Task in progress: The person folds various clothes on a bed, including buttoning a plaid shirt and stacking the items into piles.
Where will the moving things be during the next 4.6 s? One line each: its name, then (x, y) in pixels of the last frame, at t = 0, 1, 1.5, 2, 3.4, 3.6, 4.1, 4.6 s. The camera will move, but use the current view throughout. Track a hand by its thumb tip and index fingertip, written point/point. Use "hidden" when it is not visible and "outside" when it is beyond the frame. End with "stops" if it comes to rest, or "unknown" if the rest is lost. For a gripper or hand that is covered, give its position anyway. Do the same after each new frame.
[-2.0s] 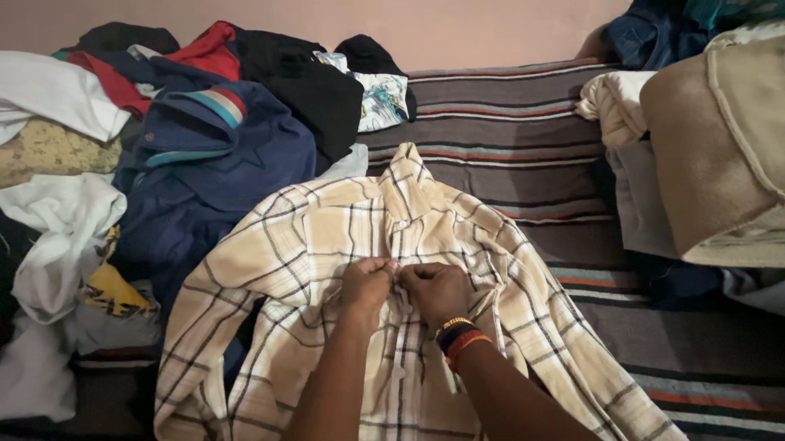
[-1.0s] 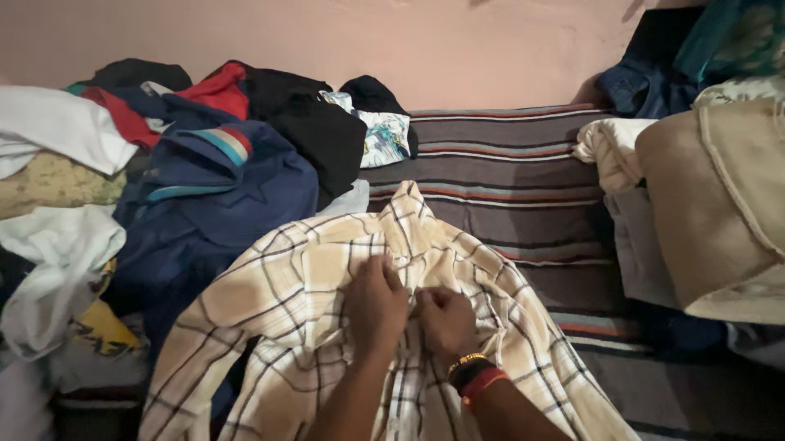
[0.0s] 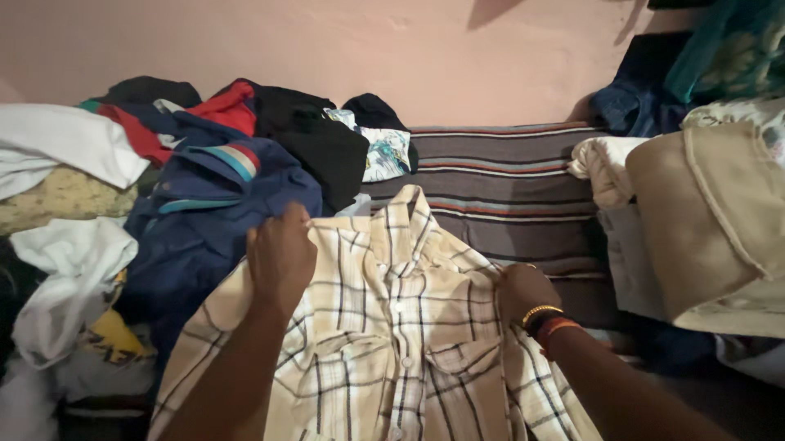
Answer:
beige plaid shirt: (402, 365) (402, 328) (439, 311) (452, 345) (454, 388) (449, 381) (458, 386) (462, 394)
left hand: (304, 228)/(307, 225) (247, 111)/(245, 112) (292, 131)/(301, 115) (369, 412)/(306, 388) outside/(251, 439) outside outside (312, 426)/outside
right hand: (503, 286)/(502, 286) (585, 158)/(590, 172) (548, 165)/(558, 156) (533, 387)/(548, 347) outside outside outside outside

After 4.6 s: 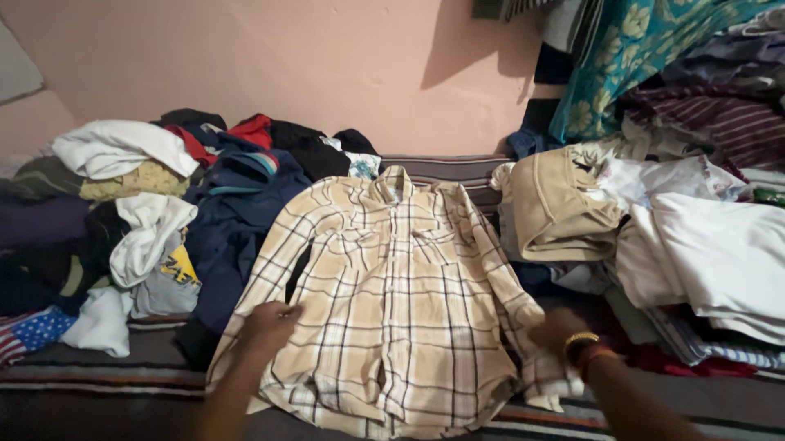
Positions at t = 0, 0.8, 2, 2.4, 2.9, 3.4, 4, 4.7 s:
beige plaid shirt: (395, 300) (387, 305) (387, 300) (385, 298) (380, 282) (351, 266) (323, 272) (330, 282)
left hand: (302, 310)/(293, 327) (470, 283)/(474, 280) (477, 296)/(473, 290) (413, 215)/(415, 202) (325, 53)/(326, 39) (182, 63)/(179, 47) (241, 159)/(254, 147) (258, 334)/(222, 324)
right hand: (530, 336)/(545, 333) (493, 272)/(477, 272) (482, 273)/(472, 264) (476, 331)/(507, 333) (446, 346)/(451, 332) (346, 352)/(355, 339) (328, 264)/(325, 276) (353, 343)/(366, 301)

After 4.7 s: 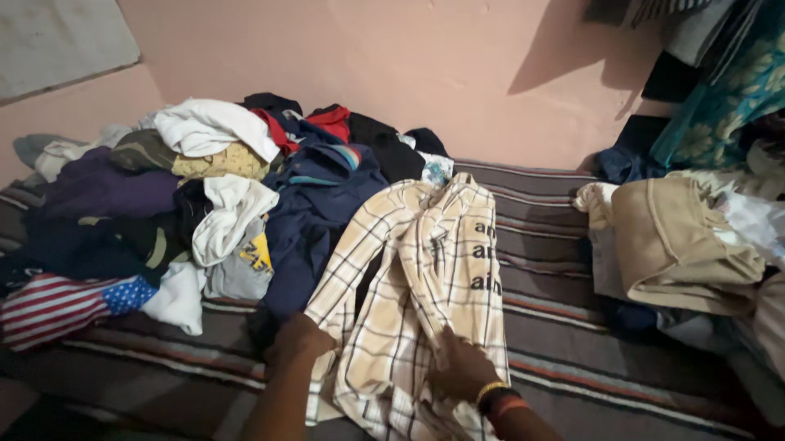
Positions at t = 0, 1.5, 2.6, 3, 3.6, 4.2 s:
beige plaid shirt: (415, 300) (468, 317) (480, 320) (481, 315) (484, 314) (476, 317)
left hand: (336, 342)/(300, 324) (437, 382)/(435, 347) (496, 337)/(489, 333) (539, 362)/(536, 341) (485, 358)/(486, 345) (443, 408)/(438, 411)
right hand: (434, 372)/(448, 326) (581, 194)/(568, 187) (585, 268)/(571, 280) (530, 298)/(517, 290) (541, 307)/(533, 308) (504, 328)/(514, 304)

